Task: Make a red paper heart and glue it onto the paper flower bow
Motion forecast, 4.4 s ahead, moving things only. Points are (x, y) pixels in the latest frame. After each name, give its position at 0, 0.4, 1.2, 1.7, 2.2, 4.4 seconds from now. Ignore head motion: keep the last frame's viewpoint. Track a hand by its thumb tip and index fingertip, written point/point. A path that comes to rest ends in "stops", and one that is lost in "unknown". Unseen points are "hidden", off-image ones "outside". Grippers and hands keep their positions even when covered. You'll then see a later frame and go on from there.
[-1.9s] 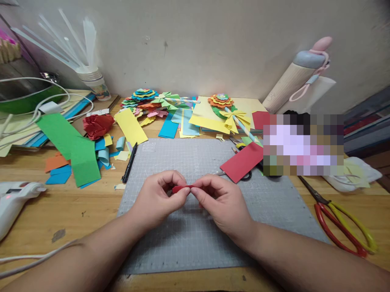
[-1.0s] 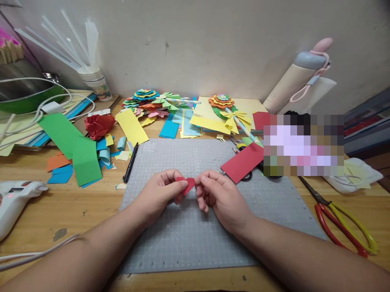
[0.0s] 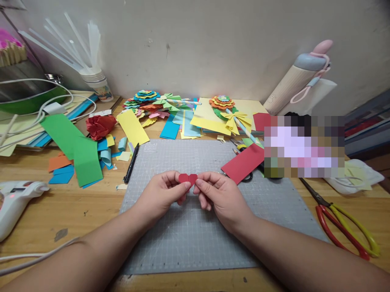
small red paper heart: (188, 179) (187, 177) (188, 181) (189, 182) (190, 187) (184, 190)
white hot glue gun: (18, 199) (18, 199) (18, 199) (18, 199) (18, 199) outside
left hand: (195, 183)/(186, 190) (193, 182)/(183, 188) (194, 185)/(186, 192) (195, 186)/(186, 194) (195, 191)/(187, 197) (5, 221)/(3, 224)
right hand: (195, 179)/(195, 183) (195, 178)/(196, 183) (194, 181)/(196, 189) (196, 181)/(201, 189) (196, 182)/(206, 190) (184, 197)/(193, 205)

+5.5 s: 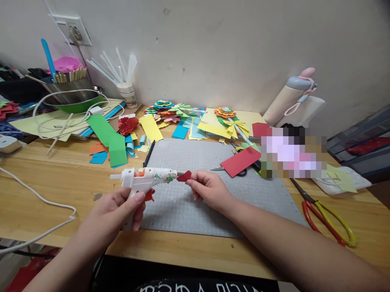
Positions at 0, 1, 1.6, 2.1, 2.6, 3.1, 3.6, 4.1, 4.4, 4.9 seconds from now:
left hand: (147, 192)/(141, 217) (152, 190)/(153, 204) (152, 190)/(148, 213) (150, 191)/(149, 210) (142, 190)/(141, 214) (138, 189)/(147, 206) (140, 190)/(147, 207) (146, 194)/(143, 216) (145, 194)/(141, 219) (141, 193)/(137, 220)

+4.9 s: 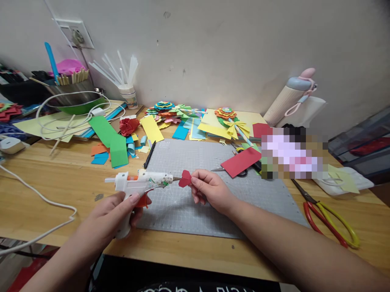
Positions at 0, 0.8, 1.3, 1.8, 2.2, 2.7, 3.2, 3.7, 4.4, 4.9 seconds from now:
small red paper heart: (185, 178) (184, 179) (192, 168) (193, 169) (192, 170) (193, 172) (192, 174) (193, 175) (192, 173) (192, 176)
white hot glue gun: (136, 185) (97, 176) (76, 171) stops
right hand: (190, 178)/(193, 186) (189, 178)/(193, 187) (195, 170)/(194, 179) (195, 169)/(198, 179) (194, 169)/(199, 180) (194, 171)/(200, 182) (196, 170)/(197, 176) (195, 171)/(198, 179) (198, 170)/(200, 178) (194, 175)/(198, 181)

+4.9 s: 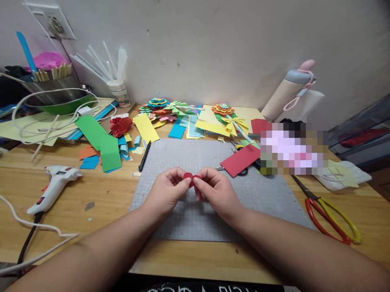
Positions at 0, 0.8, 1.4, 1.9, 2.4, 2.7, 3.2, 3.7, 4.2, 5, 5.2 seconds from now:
small red paper heart: (191, 179) (192, 176) (193, 181) (193, 178) (193, 178) (191, 180) (195, 176) (192, 184) (186, 188) (191, 174) (191, 173)
left hand: (196, 180)/(187, 183) (193, 176)/(187, 181) (196, 181)/(190, 185) (192, 182)/(187, 186) (194, 177)/(189, 173) (188, 171)/(185, 167) (183, 164)/(187, 174) (188, 173)/(183, 183) (191, 174)/(185, 183) (195, 176)/(190, 179) (194, 176)/(189, 179)
right hand: (194, 179)/(198, 184) (195, 175)/(197, 181) (195, 178)/(199, 183) (194, 180)/(196, 181) (191, 183)/(195, 188) (192, 184)/(195, 190) (201, 179)/(199, 177) (202, 177)/(198, 170) (190, 184)/(192, 195) (192, 178)/(196, 189) (191, 178)/(195, 188)

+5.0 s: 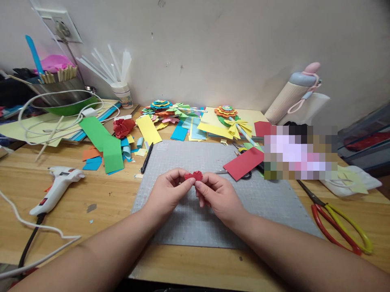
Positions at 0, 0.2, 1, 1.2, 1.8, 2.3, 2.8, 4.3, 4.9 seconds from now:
small red paper heart: (194, 177) (195, 177) (194, 179) (194, 180) (195, 178) (194, 173) (194, 175) (193, 172) (178, 162)
left hand: (198, 179)/(193, 182) (198, 179)/(192, 182) (197, 179)/(192, 179) (197, 181)/(191, 185) (195, 180)/(193, 180) (190, 174)/(189, 174) (194, 177)/(192, 182) (196, 172)/(189, 176) (178, 162)/(176, 166)
right hand: (195, 181)/(200, 192) (195, 182)/(198, 192) (194, 184)/(193, 189) (193, 186)/(193, 192) (197, 179)/(193, 194) (196, 177)/(195, 189) (197, 179)/(201, 190) (191, 177)/(193, 184) (244, 135)/(244, 127)

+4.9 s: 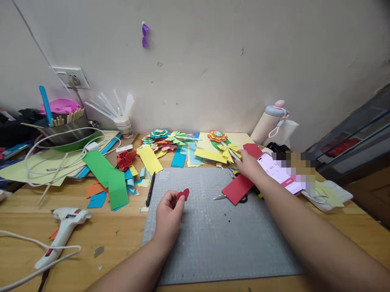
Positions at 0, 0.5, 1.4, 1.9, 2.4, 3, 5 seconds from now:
small red paper heart: (183, 195) (169, 196) (201, 234) (228, 197) (226, 197) (225, 194) (224, 194)
white hot glue gun: (66, 225) (66, 225) (66, 225) (67, 225) (147, 233) (163, 232) (167, 232)
paper flower with striped stem and yellow bow: (227, 150) (220, 191) (196, 216) stops
left hand: (184, 195)/(182, 199) (169, 197)/(166, 200) (175, 233)/(172, 219) (75, 232)/(67, 230) (159, 242)/(153, 257) (177, 234)/(178, 244) (178, 237)/(175, 254)
right hand: (237, 160)/(236, 153) (242, 227)/(232, 209) (204, 235)/(202, 238) (229, 202)/(228, 201) (229, 200)/(226, 201) (227, 198)/(226, 200) (226, 197)/(225, 199)

